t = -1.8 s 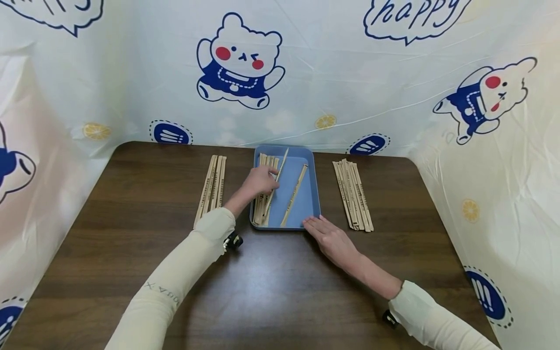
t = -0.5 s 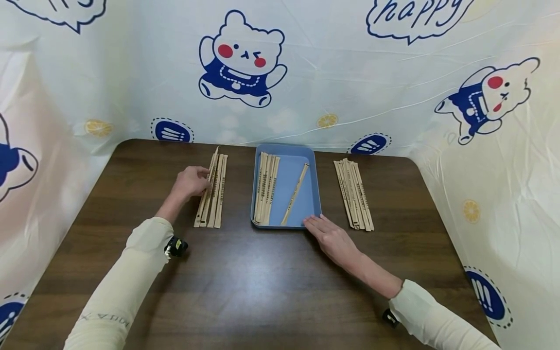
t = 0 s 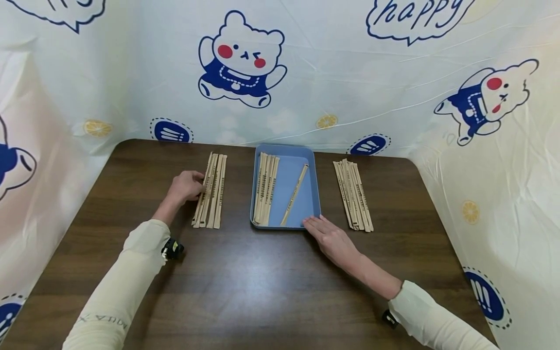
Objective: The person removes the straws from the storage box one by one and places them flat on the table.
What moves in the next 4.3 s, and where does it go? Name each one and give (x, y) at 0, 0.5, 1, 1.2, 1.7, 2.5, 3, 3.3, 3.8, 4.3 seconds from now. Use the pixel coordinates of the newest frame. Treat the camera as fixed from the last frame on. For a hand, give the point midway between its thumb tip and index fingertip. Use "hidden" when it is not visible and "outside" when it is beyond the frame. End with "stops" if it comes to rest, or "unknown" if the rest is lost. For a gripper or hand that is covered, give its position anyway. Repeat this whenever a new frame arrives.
paper-wrapped straw: (295, 194) (295, 194) (295, 194) (295, 194) (295, 194) (296, 195) (293, 195) (291, 193) (265, 180) (234, 182)
left hand: (195, 183) (206, 175) (244, 173) (257, 175) (279, 183) (288, 192) (287, 190) (284, 187) (257, 174) (225, 176)

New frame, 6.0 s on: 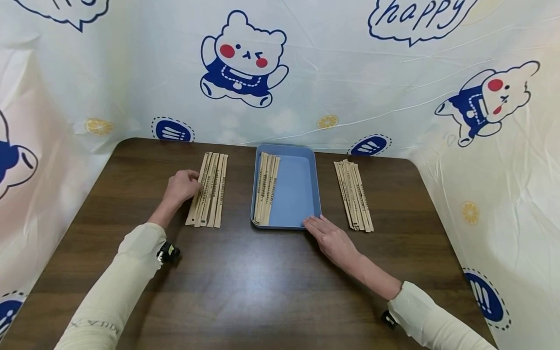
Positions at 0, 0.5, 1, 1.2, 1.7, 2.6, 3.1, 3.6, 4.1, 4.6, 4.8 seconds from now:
paper-wrapped straw: hidden hidden hidden hidden (273, 191) (275, 191) (277, 192) (280, 191) (271, 181) (243, 177) (229, 180)
left hand: (190, 180) (227, 170) (259, 176) (266, 179) (271, 181) (268, 189) (269, 190) (273, 190) (264, 175) (235, 170) (220, 173)

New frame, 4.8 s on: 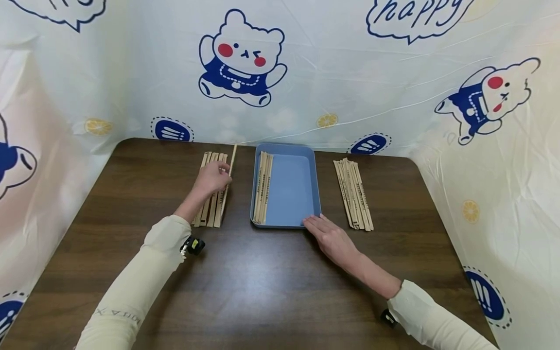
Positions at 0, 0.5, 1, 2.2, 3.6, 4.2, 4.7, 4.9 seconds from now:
paper-wrapped straw: (228, 180) (204, 185) (195, 188) hidden (188, 189) stops
left hand: (219, 173) (195, 178) (189, 180) (217, 175) (265, 179) (264, 186) stops

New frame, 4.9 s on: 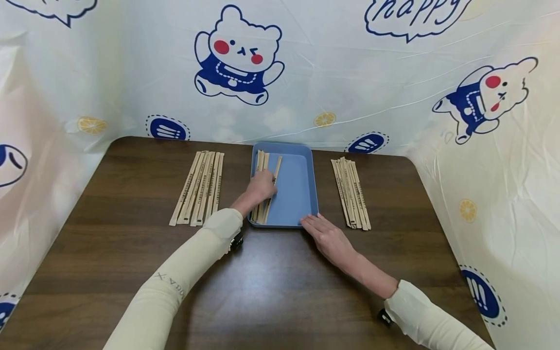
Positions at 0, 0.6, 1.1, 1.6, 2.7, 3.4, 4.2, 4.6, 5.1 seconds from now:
paper-wrapped straw: (273, 190) (274, 190) (268, 180) (248, 176) (191, 177) (186, 186) stops
left hand: (261, 187) (264, 190) (261, 174) (240, 166) (185, 172) (178, 178) (186, 174) (211, 171) (240, 169)

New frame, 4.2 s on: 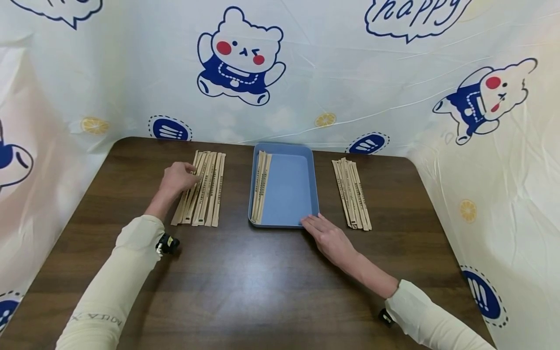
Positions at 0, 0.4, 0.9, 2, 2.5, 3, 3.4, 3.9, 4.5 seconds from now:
paper-wrapped straw: (265, 189) (265, 189) (265, 189) (266, 188) (271, 190) (272, 189) (272, 189) (272, 186) (260, 177)
left hand: (188, 174) (213, 170) (241, 168) (263, 176) (265, 177) (262, 187) (262, 187) (265, 183) (250, 172)

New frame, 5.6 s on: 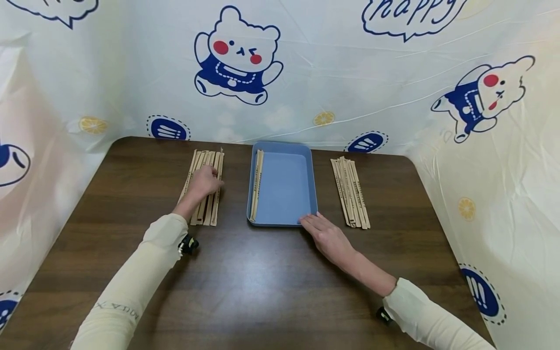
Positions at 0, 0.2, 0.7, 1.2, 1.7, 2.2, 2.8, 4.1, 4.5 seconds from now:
paper-wrapped straw: hidden hidden hidden hidden hidden (258, 187) (265, 187) (273, 188) (274, 189)
left hand: (210, 182) (207, 183) (208, 179) (231, 170) (254, 169) (261, 174) (263, 175) (265, 186) (264, 187)

